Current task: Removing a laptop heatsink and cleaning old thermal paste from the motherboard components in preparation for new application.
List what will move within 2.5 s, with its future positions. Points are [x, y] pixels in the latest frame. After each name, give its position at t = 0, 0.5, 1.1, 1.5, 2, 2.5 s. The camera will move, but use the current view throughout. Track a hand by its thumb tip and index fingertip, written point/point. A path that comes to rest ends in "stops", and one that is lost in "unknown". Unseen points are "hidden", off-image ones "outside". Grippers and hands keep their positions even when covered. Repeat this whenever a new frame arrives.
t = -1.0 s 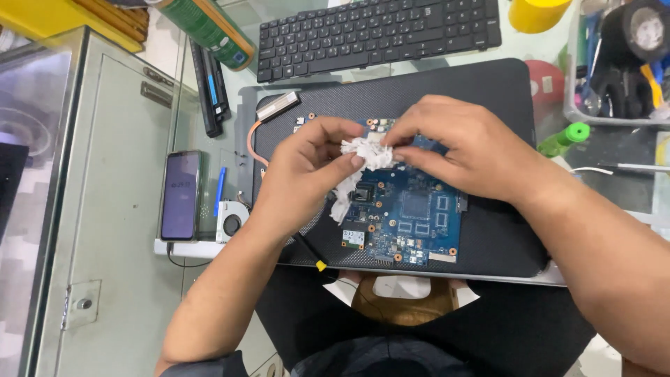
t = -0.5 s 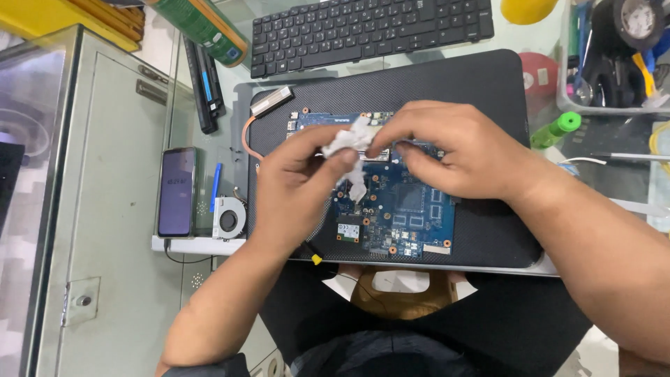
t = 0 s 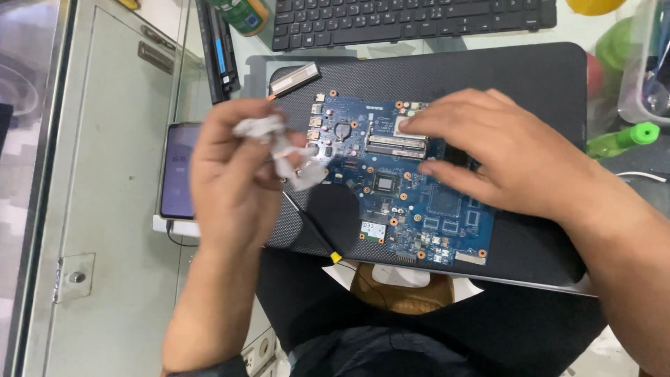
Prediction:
crumpled white tissue: [281, 147] [457, 129] [372, 167] [391, 191] [394, 195] [398, 199]
left hand: [275, 138]/[272, 113] [435, 134]/[455, 113] [352, 165]/[365, 157] [372, 193]/[386, 181] [379, 191]/[389, 186] [390, 198]/[393, 199]
right hand: [430, 168]/[407, 127] [456, 140]/[482, 111] [428, 163]/[408, 124] [422, 207]/[400, 124] stops

